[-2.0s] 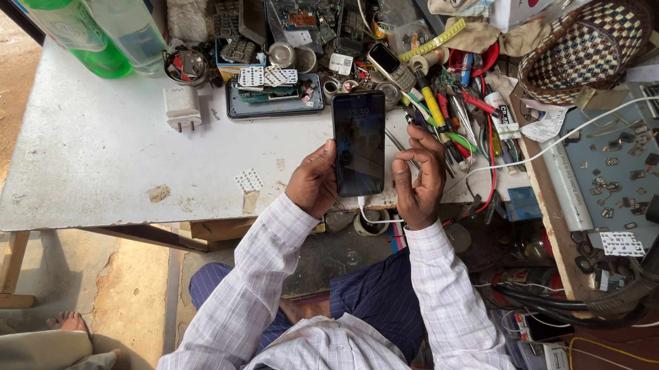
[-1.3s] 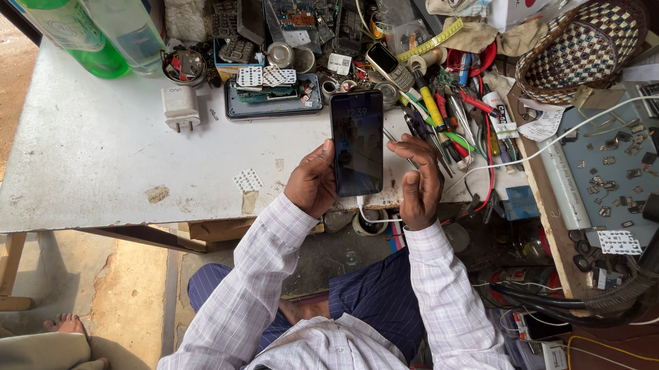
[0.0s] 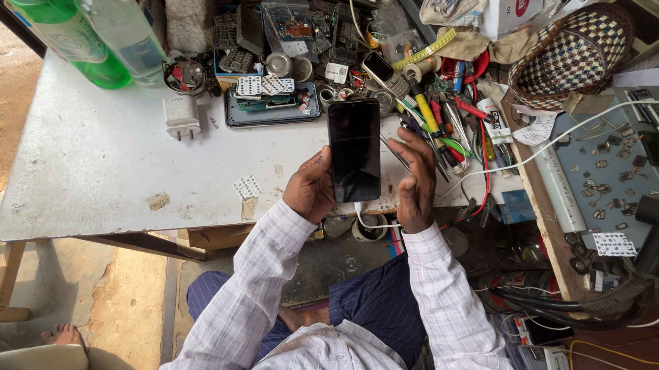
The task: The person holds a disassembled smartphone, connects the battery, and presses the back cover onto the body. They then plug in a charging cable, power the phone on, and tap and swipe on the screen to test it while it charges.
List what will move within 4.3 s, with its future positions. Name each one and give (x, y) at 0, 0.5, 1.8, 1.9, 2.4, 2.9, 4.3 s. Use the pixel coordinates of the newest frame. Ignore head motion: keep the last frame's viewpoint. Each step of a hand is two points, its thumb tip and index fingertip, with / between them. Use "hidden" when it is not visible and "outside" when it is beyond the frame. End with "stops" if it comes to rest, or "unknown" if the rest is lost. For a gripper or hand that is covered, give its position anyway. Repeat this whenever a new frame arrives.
right hand: (412, 183)/(392, 145) (413, 171)/(385, 130) (422, 191)/(383, 166) (419, 199)/(376, 177) (418, 187)/(385, 146) (411, 185)/(379, 146) (415, 182)/(384, 146)

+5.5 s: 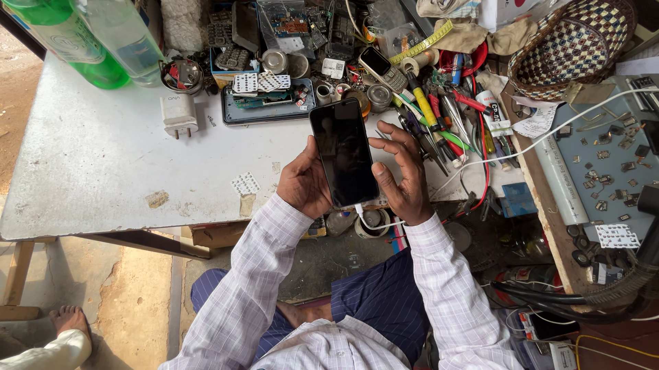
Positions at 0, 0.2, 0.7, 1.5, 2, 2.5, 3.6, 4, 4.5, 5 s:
right hand: (376, 166)/(373, 142) (375, 166)/(372, 142) (381, 169)/(376, 147) (414, 189)/(386, 139) (411, 200)/(374, 170) (413, 191)/(380, 151) (399, 202)/(364, 176) (411, 184)/(390, 134) (415, 188)/(390, 148) (392, 196)/(375, 164)

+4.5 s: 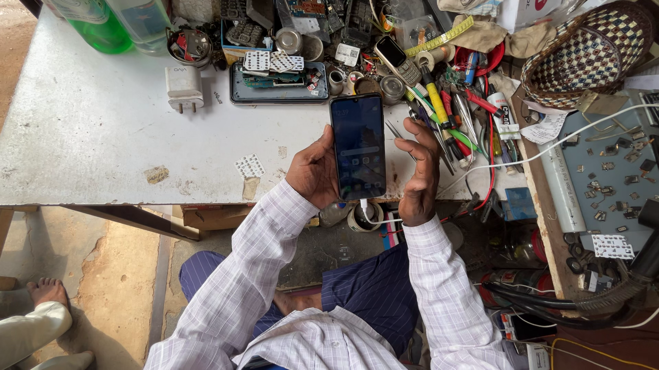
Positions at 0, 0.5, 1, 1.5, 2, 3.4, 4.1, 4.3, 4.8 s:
black smartphone: (358, 147) (353, 142) (354, 140) (355, 139) (353, 136) stops
left hand: (324, 125)/(365, 132) (318, 124)/(359, 127) (318, 123)/(357, 124) (319, 124)/(356, 123) (316, 122)/(356, 124) (311, 119)/(354, 121) (317, 123)/(355, 126) stops
right hand: (423, 184)/(398, 142) (398, 190)/(381, 158) (396, 202)/(381, 161) (396, 192)/(383, 153) (406, 204)/(390, 172) (344, 192)/(380, 163) (344, 195)/(382, 158) (375, 198)/(398, 153) (389, 174)/(391, 167)

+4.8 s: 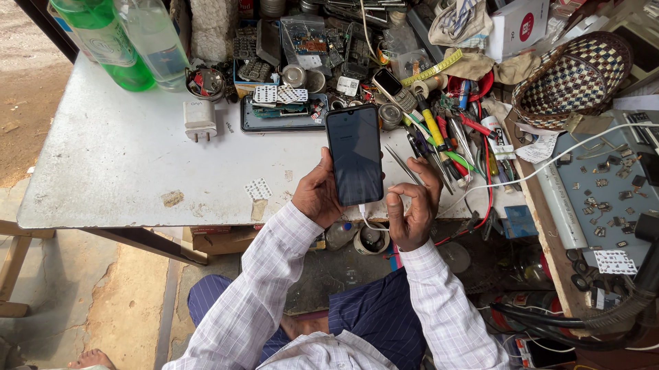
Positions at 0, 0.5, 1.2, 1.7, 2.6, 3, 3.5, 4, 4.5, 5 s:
right hand: (391, 194)/(392, 189) (353, 218)/(354, 171) (355, 215)/(357, 168) (365, 210)/(369, 163) (372, 213)/(374, 167) (365, 213)/(364, 170) (376, 208)/(379, 164) (362, 220)/(360, 177) (379, 214)/(379, 172) (357, 226)/(356, 185)

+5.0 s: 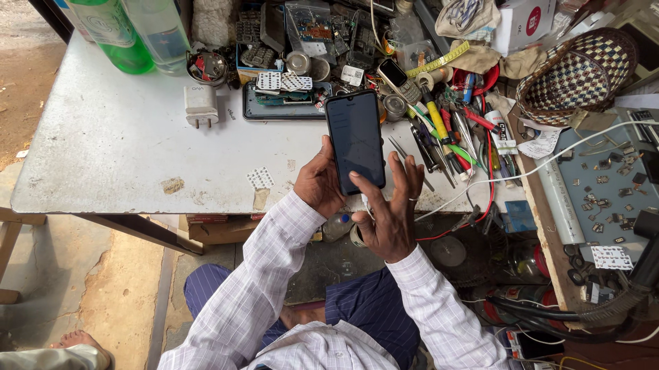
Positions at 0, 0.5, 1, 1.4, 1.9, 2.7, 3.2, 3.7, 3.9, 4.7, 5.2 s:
right hand: (359, 218)/(358, 176) (380, 210)/(381, 171) (387, 200)/(392, 156) (376, 183)/(379, 138) (375, 186)/(378, 140) (373, 185)/(380, 140) (373, 186)/(378, 141) (404, 194)/(406, 146) (394, 220)/(386, 177) (374, 234)/(368, 196) (372, 232)/(370, 199)

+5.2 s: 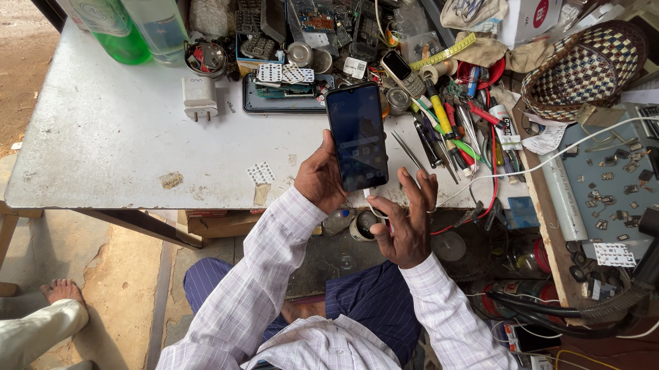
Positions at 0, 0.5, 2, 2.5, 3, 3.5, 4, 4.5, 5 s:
right hand: (374, 228)/(371, 195) (363, 219)/(362, 170) (358, 146)/(363, 90) (391, 177)/(388, 136) (389, 187)/(377, 140) (368, 167)/(367, 119) (410, 196)/(398, 156) (382, 216)/(366, 178) (412, 193)/(400, 165)

